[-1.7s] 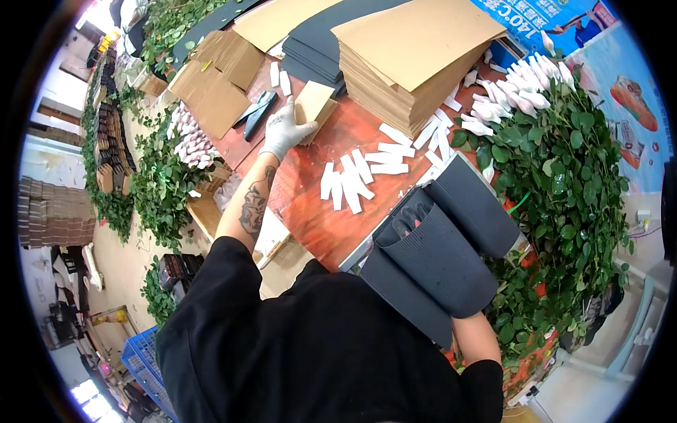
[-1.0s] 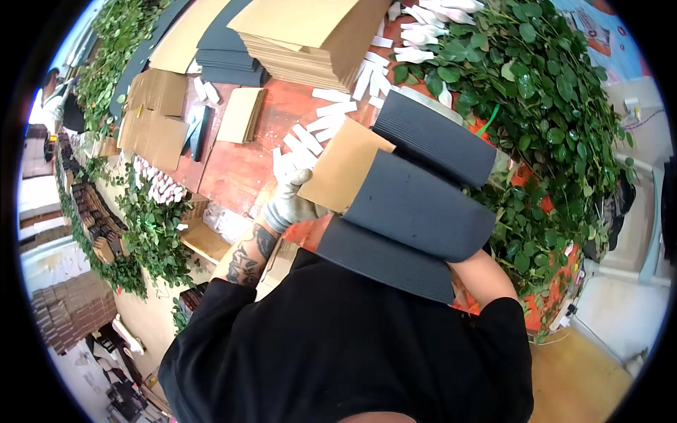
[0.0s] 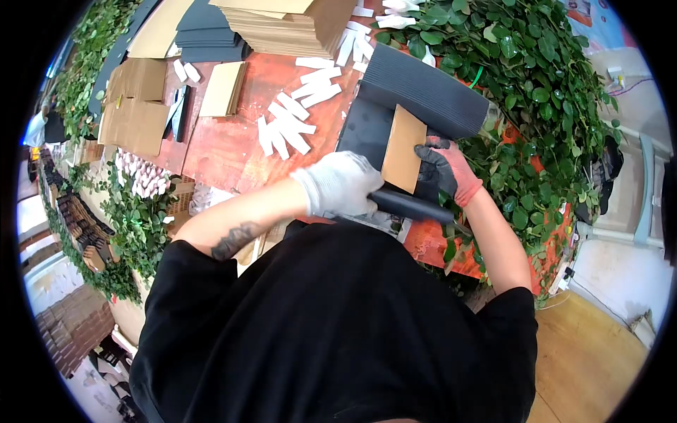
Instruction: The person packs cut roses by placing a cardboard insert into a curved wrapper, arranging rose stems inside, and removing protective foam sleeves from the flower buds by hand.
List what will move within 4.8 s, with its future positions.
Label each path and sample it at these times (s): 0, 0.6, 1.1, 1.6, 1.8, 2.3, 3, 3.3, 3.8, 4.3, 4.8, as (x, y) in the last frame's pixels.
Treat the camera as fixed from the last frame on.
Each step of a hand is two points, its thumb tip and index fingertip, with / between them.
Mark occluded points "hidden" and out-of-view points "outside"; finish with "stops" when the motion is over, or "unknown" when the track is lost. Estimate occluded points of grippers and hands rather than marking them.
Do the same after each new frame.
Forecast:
small brown cardboard insert: (403, 148) (382, 147) stops
bunch of leafy pink roses: hidden hidden hidden outside outside outside (600, 44) (603, 32) (615, 67) (649, 185) (656, 239)
left hand: (373, 200)/(372, 183) (348, 193)/(342, 184) (365, 205)/(358, 182) (366, 205)/(357, 178) (364, 205)/(356, 179) (380, 179)/(384, 153) (580, 4)/outside unknown
right hand: (418, 145)/(412, 143) (399, 144)/(405, 147) (400, 146)/(407, 145) (495, 16)/outside (495, 8)/outside outside (588, 47)/(597, 37) (582, 29)/(596, 13) (608, 60)/(616, 57) (660, 203)/(660, 196) unknown

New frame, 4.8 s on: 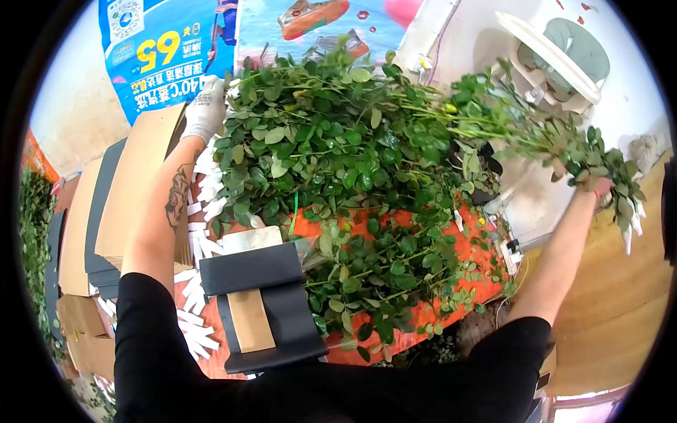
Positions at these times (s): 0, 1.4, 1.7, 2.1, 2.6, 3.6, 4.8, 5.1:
bunch of leafy pink roses: (550, 143) (550, 179) (552, 202) (547, 202) (538, 203) (569, 281) (318, 304) (321, 304)
left hand: (217, 98)/(222, 85) (384, 143)/(391, 112) (385, 137)/(392, 118) (377, 141)/(391, 126) (375, 135)/(389, 120) (401, 160)/(403, 124) (277, 366)/(265, 359) (278, 366)/(269, 347)
right hand: (596, 145)/(590, 135) (590, 188)/(605, 179) (587, 211)/(602, 200) (585, 211)/(604, 207) (566, 214)/(587, 205) (589, 296)/(608, 293) (305, 301)/(296, 291) (295, 304)/(287, 294)

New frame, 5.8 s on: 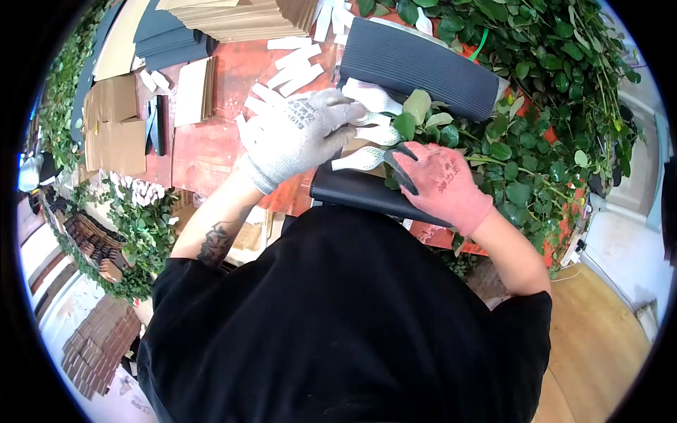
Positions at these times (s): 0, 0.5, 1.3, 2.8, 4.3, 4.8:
bunch of leafy pink roses: (460, 153) (467, 163) (470, 167) (465, 160) stops
white foam bud sleeve: (360, 160) (360, 160) (360, 160) (360, 160) (345, 164) (349, 168)
white foam bud sleeve: hidden hidden hidden (357, 145) (386, 139) (386, 139)
left hand: (355, 138)/(360, 115) (370, 155)/(380, 130) (366, 142)/(387, 118) (358, 157)/(360, 116) (354, 138)/(341, 131) (352, 137)/(340, 130)
right hand: (404, 182)/(396, 154) (450, 151)/(448, 121) (495, 142)/(510, 121) (425, 140)/(427, 113) (393, 179)/(394, 158) (389, 180)/(391, 163)

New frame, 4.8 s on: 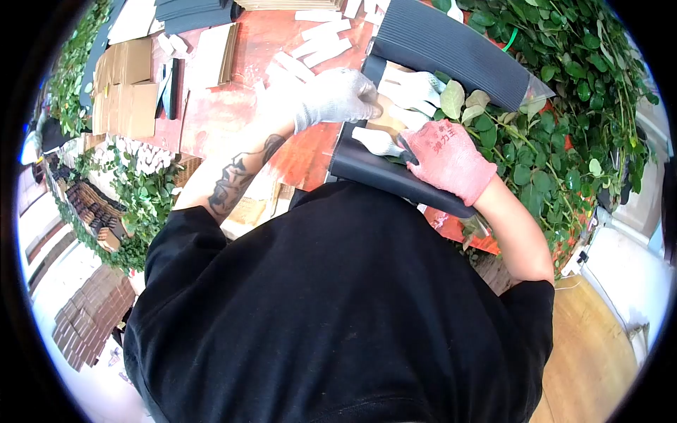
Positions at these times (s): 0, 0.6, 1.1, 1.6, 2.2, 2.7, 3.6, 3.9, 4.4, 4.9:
white foam bud sleeve: (409, 118) (409, 118) (409, 118) (409, 122) (384, 125) (386, 120) hidden hidden hidden hidden
white foam bud sleeve: (409, 102) (409, 102) (409, 102) (409, 102) (409, 102) (409, 102) (409, 102) (398, 107) (384, 99) hidden
left hand: (379, 112)/(365, 105) (336, 130)/(330, 125) (377, 185)/(396, 153) (377, 184)/(388, 158) (365, 123)/(366, 108) (385, 124)/(404, 119) (385, 155)/(393, 123) (381, 132)/(389, 113) (349, 88)/(354, 79) (393, 146)/(398, 121)
right hand: (412, 160)/(415, 143) (418, 147)/(417, 142) (433, 161)/(433, 146) (430, 148)/(432, 118) (423, 144)/(411, 122) (419, 147)/(418, 126) (429, 130)/(424, 105) stops

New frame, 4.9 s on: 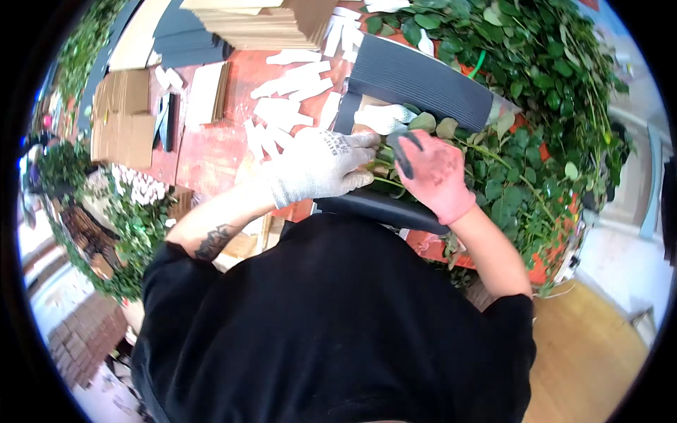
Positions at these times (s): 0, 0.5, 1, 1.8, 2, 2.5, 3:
white foam bud sleeve: (391, 112) (391, 112) (391, 112) (391, 112) (391, 112) (372, 106) (364, 104)
left hand: (368, 175)/(373, 153) (363, 164)/(369, 148) (345, 120)/(349, 111) (371, 163)/(384, 136) (372, 164)/(386, 135) (370, 158)/(379, 138) (360, 126)/(363, 114)
right hand: (401, 160)/(399, 137) (397, 142)/(391, 124) (400, 146)/(399, 119) (419, 125)/(416, 120) (408, 129)/(410, 127) (403, 128)/(397, 113) (397, 130)/(389, 116)

